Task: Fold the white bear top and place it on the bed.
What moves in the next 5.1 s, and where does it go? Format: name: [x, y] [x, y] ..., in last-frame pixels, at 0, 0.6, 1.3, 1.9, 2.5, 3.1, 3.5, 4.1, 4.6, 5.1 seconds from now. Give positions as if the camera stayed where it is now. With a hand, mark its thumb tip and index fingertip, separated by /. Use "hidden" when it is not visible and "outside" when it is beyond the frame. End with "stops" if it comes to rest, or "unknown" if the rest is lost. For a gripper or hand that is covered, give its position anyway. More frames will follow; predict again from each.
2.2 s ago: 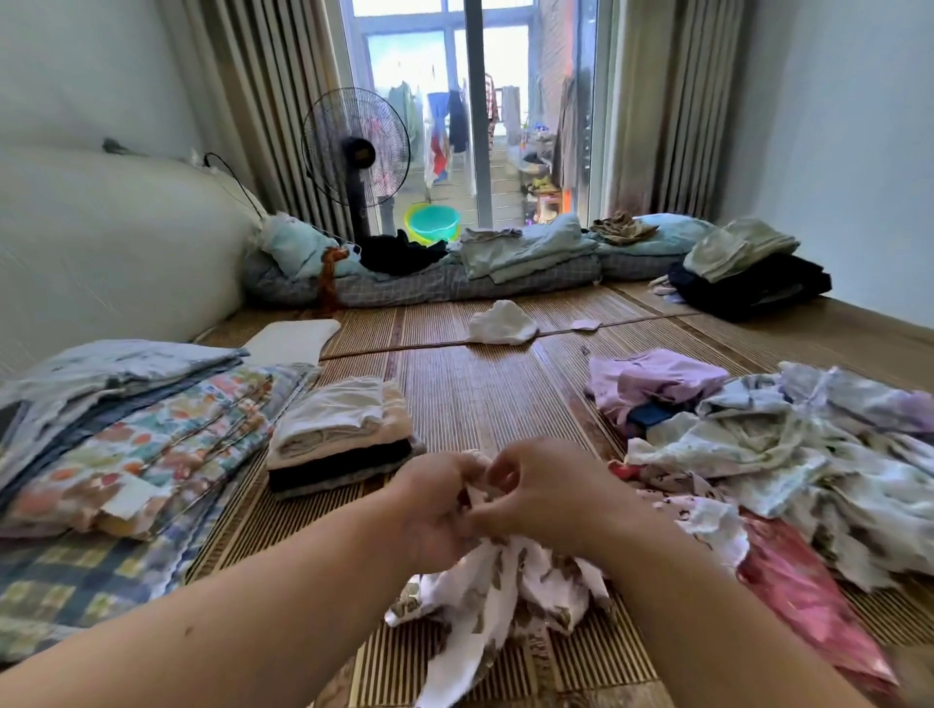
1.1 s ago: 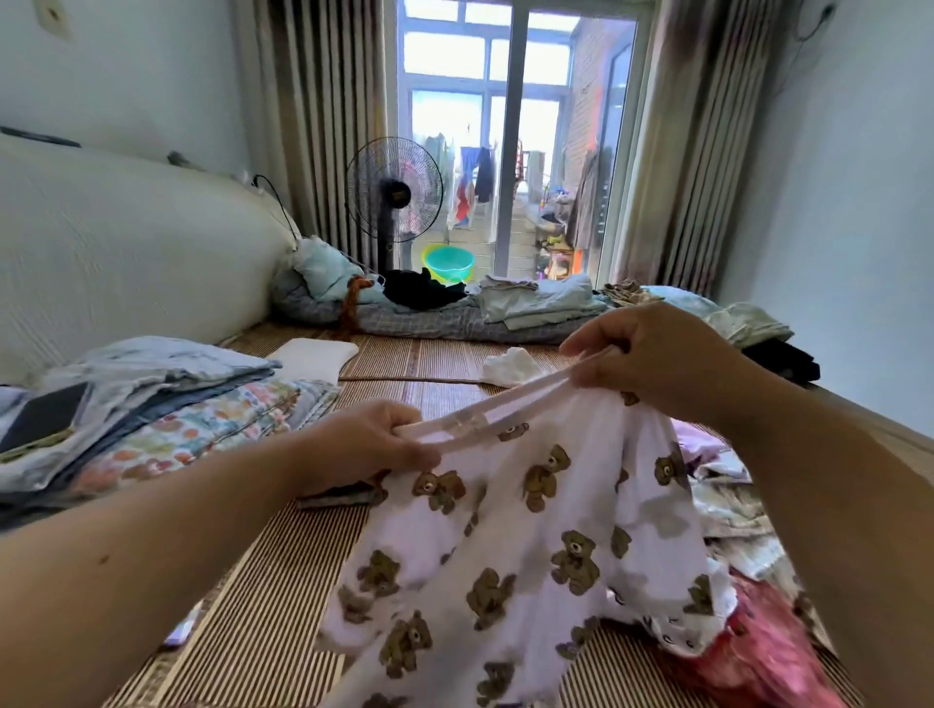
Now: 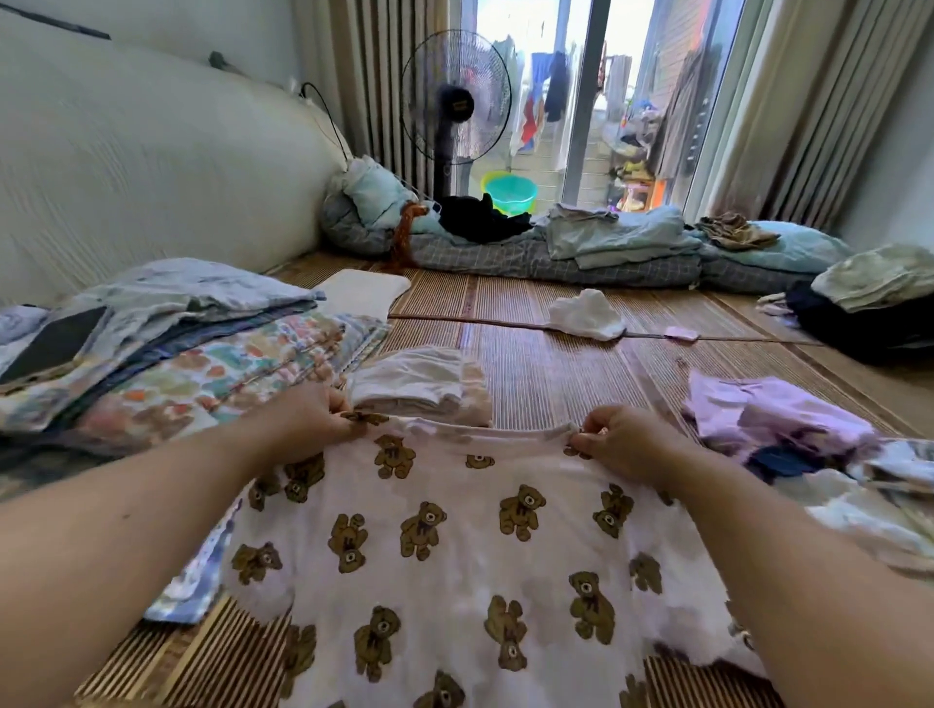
white teddy bear print top: [467, 584] [461, 572] [471, 597] [478, 587] [477, 574] [456, 617] [465, 640] [471, 638] [485, 669] [469, 707]
left hand: [376, 421]/[345, 436] [361, 472]/[338, 474] [320, 475]/[325, 483] [392, 477]/[363, 478] [381, 465]/[380, 451] [367, 592]/[405, 541] [333, 682]/[380, 665] [394, 666]/[407, 669] outside/[445, 697] outside
right hand: [563, 434]/[577, 445] [552, 456]/[566, 458] [615, 458]/[623, 461] [546, 466]/[561, 458] [538, 453]/[536, 445] [606, 583]/[587, 582] [577, 622]/[588, 636] [523, 536]/[523, 498] outside/[453, 706] outside

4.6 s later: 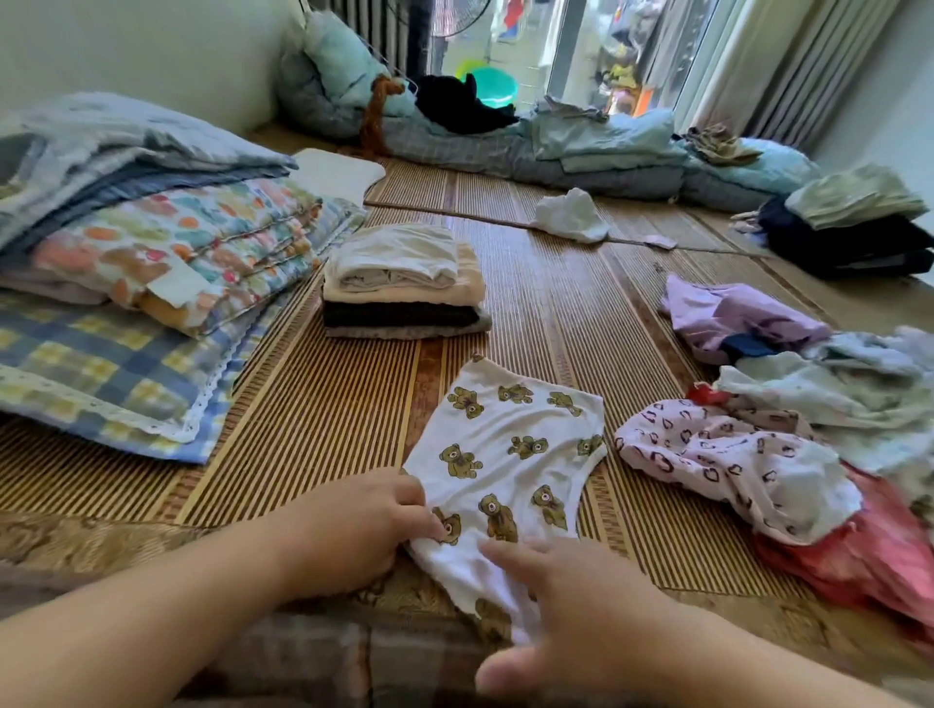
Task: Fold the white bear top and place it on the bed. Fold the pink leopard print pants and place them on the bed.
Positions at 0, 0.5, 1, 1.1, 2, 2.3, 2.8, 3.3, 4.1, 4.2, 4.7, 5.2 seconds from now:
white teddy bear print top: [504, 489] [481, 502] [495, 474] [488, 459] [480, 477] [478, 462] [418, 251] [416, 272] [369, 255] stops
pink leopard print pants: [737, 464] [737, 464] [737, 464] [737, 464] [737, 464] [737, 464] [737, 464] [741, 462] [747, 458] [768, 451] [780, 414] [622, 483]
left hand: [411, 534]/[457, 521] [429, 593]/[465, 593] [435, 431]/[467, 416] [440, 392]/[449, 374] [443, 447]/[455, 406] [423, 425]/[445, 371] [370, 225]/[372, 178] [391, 252]/[388, 212] [726, 481]/[716, 475] [718, 438]/[709, 453] [644, 332]/[663, 310] [624, 299]/[616, 284]
right hand: [472, 678]/[466, 526] [511, 691]/[498, 615] [561, 435]/[558, 414] [554, 401]/[558, 369] [512, 464]/[506, 412] [521, 439]/[507, 403] [459, 231]/[457, 195] [447, 243]/[453, 215] [771, 506]/[750, 467] [781, 474]/[763, 473] [906, 283]/[871, 300] [656, 347]/[646, 324]

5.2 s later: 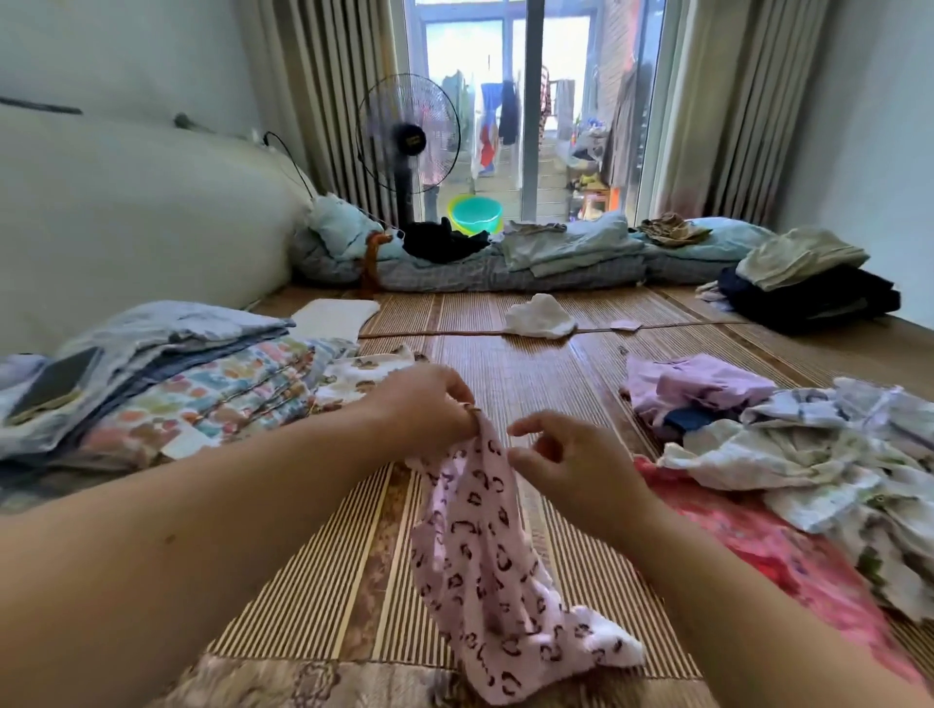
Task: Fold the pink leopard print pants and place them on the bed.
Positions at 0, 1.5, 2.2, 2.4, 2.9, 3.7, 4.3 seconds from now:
pink leopard print pants: [489, 569] [441, 487] [332, 576] [374, 529] [423, 557] [476, 520] [462, 414]
left hand: [485, 415]/[481, 403] [346, 317]/[349, 308] [294, 369]/[254, 395] [303, 336]/[288, 331] [444, 365]/[434, 376] [444, 386]/[446, 381] [454, 376]/[444, 391]
right hand: [503, 451]/[503, 432] [530, 311]/[518, 292] [494, 420]/[514, 437] [511, 342]/[508, 341] [453, 348]/[470, 377] [493, 338]/[493, 345] [500, 383]/[497, 392]

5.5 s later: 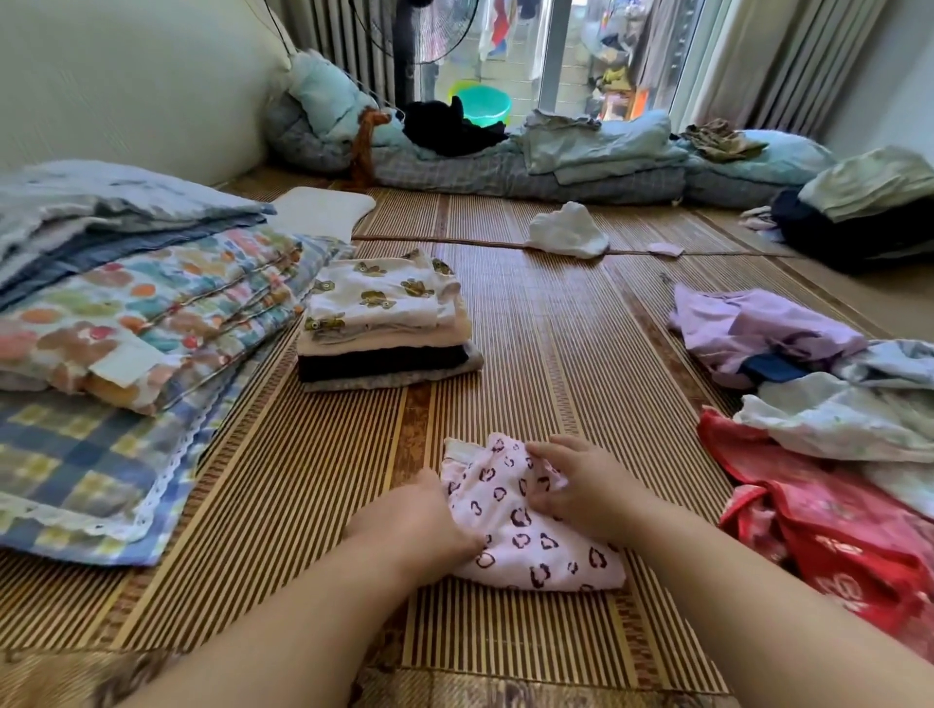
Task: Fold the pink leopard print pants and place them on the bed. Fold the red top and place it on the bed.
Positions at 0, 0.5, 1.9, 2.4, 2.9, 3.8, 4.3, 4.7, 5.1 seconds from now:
pink leopard print pants: [522, 523] [500, 571] [512, 533] [485, 495] [392, 271] [384, 283] stops
red patterned sleeveless top: [825, 526] [825, 526] [825, 526] [825, 526] [825, 526] [825, 526] [896, 594] [855, 474] [678, 401]
left hand: [478, 533]/[433, 487] [421, 501]/[381, 438] [453, 499]/[403, 416] [451, 518]/[426, 416] [352, 269]/[337, 214] [691, 432]/[717, 368] [829, 531]/[827, 502] [793, 369]/[805, 383] [635, 222]/[631, 253]
right hand: [523, 495]/[525, 435] [518, 545]/[522, 456] [533, 491]/[540, 451] [532, 508]/[516, 445] [419, 281]/[432, 222] [677, 440]/[678, 375] [878, 572]/[869, 493] [893, 475]/[907, 494] [816, 338]/[796, 344]

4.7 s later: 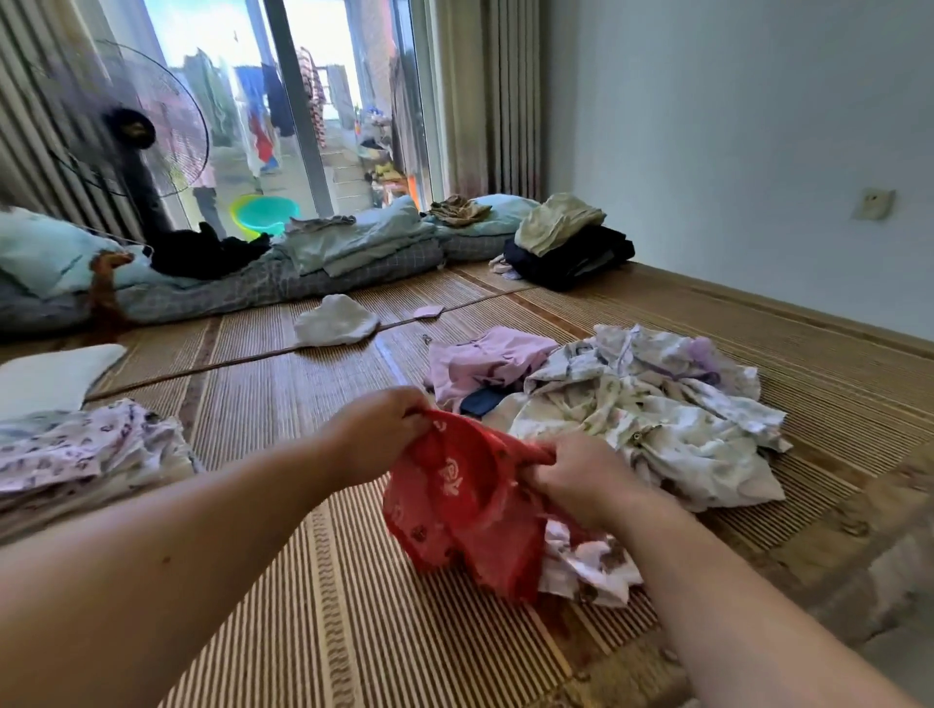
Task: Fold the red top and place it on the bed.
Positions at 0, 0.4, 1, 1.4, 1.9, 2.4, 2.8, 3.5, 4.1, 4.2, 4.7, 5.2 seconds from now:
red patterned sleeveless top: [467, 496] [192, 533] [107, 671] outside outside outside outside outside hidden hidden outside outside
left hand: [427, 417]/[429, 429] [135, 373]/[133, 404] outside [30, 622]/[77, 482] outside/[70, 690] outside outside outside unknown
right hand: [523, 474]/[531, 487] [382, 403]/[371, 412] [180, 411]/[181, 414] [61, 372]/[54, 383] [77, 356]/[60, 345] [52, 510]/[7, 529] [51, 550]/[52, 534] [116, 426]/[107, 398] [58, 361]/[34, 317] [47, 355]/outside [122, 393]/[68, 396] outside

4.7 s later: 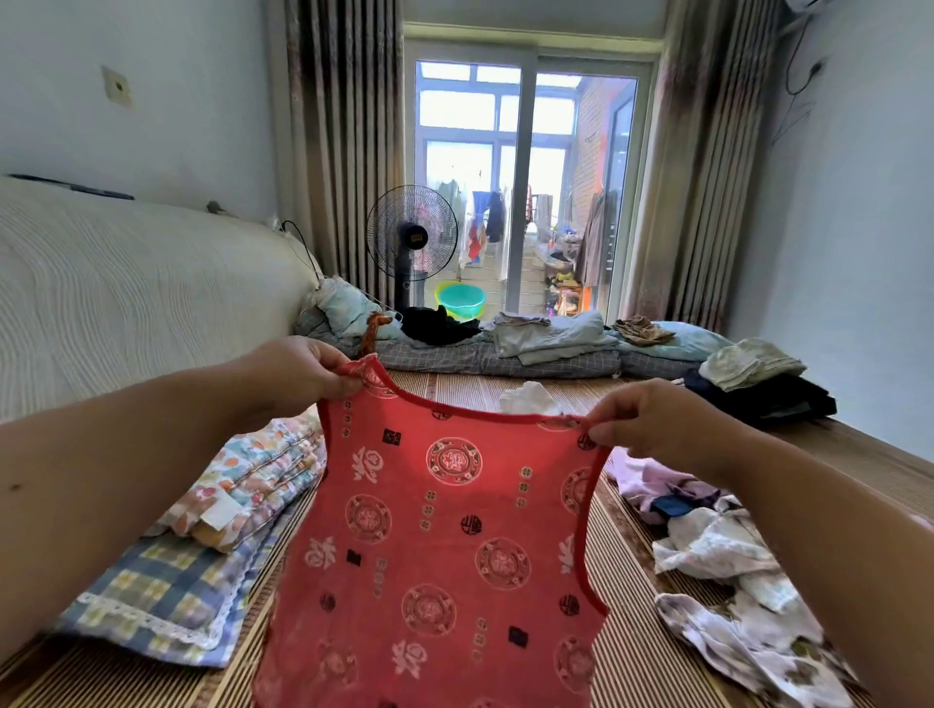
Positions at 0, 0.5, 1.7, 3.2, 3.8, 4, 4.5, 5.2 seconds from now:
red patterned sleeveless top: [438, 547] [498, 555] [513, 533] [504, 639] [498, 623] [497, 622] [502, 626] [509, 628]
left hand: [362, 385]/[363, 392] [458, 378]/[455, 382] [507, 418]/[506, 418] [477, 667]/[479, 643] [445, 701]/[467, 654] [453, 674]/[452, 686] [445, 576]/[454, 602] [463, 625]/[479, 589]
right hand: [588, 435]/[581, 431] [538, 370]/[528, 368] [579, 372]/[560, 364] [547, 626]/[541, 596] [520, 693]/[507, 675] [538, 685]/[532, 693] [537, 565]/[545, 558] [535, 599]/[544, 585]

